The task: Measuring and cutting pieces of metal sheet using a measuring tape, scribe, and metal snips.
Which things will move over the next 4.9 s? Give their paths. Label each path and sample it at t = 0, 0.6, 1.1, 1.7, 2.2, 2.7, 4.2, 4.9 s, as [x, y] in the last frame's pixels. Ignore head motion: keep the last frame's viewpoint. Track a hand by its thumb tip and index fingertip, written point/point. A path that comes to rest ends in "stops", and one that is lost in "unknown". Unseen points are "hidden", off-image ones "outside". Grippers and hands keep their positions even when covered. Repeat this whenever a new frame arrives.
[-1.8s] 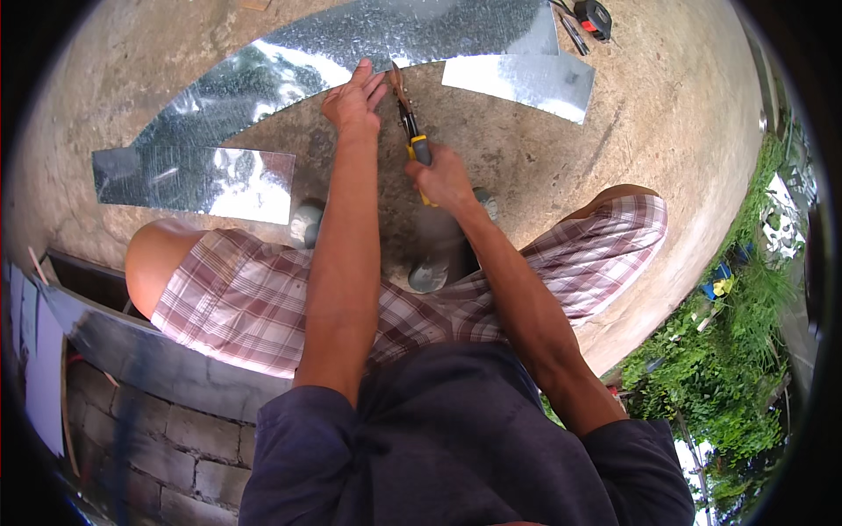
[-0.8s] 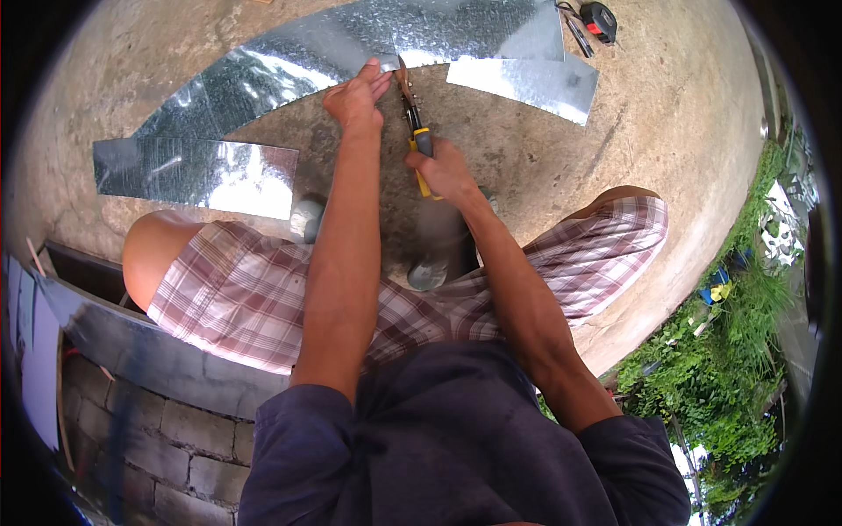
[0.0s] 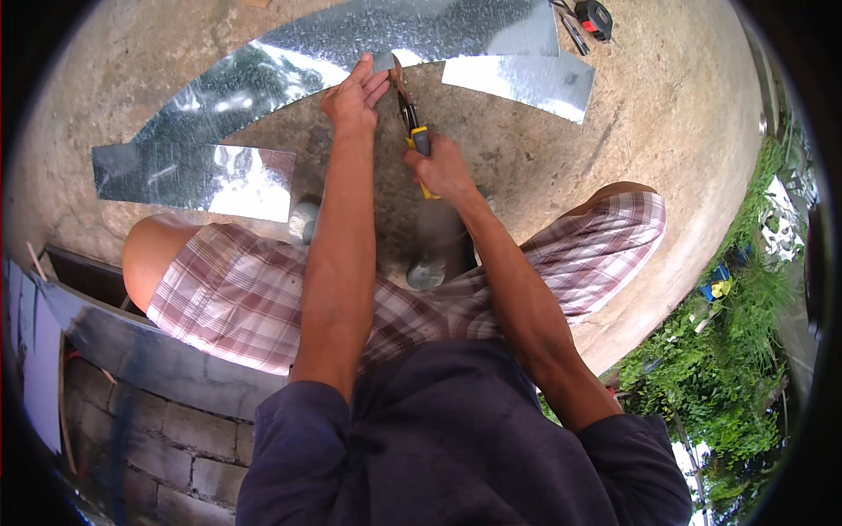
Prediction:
yellow-handled metal snips: [412, 122] [412, 121] [412, 120] [412, 117] [414, 118] [412, 113] [411, 106] [411, 104]
right hand: [410, 154]/[417, 154] [402, 151]/[416, 161] [401, 146]/[417, 151] [401, 142]/[418, 148] [406, 144]/[413, 155] [403, 141]/[414, 156] [399, 130]/[415, 139] [400, 128]/[416, 131]

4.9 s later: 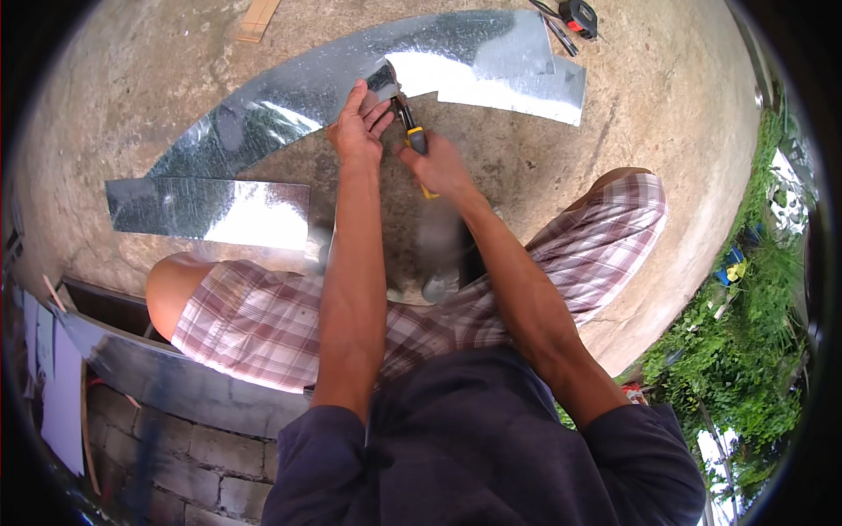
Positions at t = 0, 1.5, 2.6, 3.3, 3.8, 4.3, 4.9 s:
yellow-handled metal snips: [409, 125] [408, 116] [409, 109] [408, 106] [407, 104] [408, 100] [428, 95]
long galvanized metal strip: [339, 75] [339, 82] [337, 83] [335, 84] [335, 83] [337, 84] [261, 117]
right hand: [401, 149]/[417, 151] [393, 138]/[411, 152] [394, 131]/[406, 147] [394, 129]/[406, 140] [391, 126]/[405, 136] [393, 122]/[411, 131] [412, 118]/[443, 126]

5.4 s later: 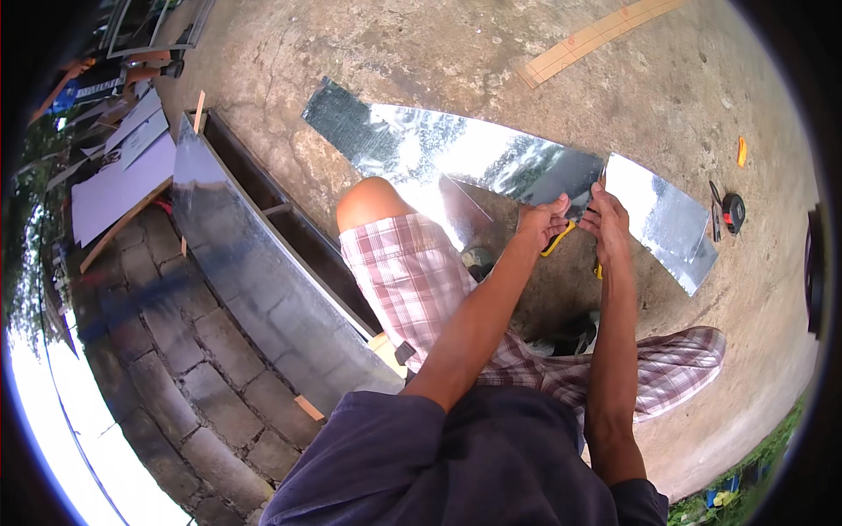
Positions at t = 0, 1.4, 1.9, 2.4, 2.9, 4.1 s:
long galvanized metal strip: [484, 153] [411, 138] [424, 146] stops
short shiny metal sheet piece: [658, 212] [658, 212] [658, 212] [648, 210] [656, 226] [647, 225]
rectangular galvanized metal piece: [689, 268] [689, 268] [689, 268] [689, 268] [683, 230] [675, 228]
left hand: [566, 192]/[564, 198] [382, 215]/[382, 214] [390, 206]/[396, 209] [351, 150]/[350, 154] [620, 246]/[629, 213] [595, 235]/[601, 192]
right hand: [595, 189]/[594, 193] [503, 217]/[506, 209] [573, 210]/[580, 201] [655, 235]/[672, 193] [676, 253]/[704, 255] [694, 255]/[692, 263]

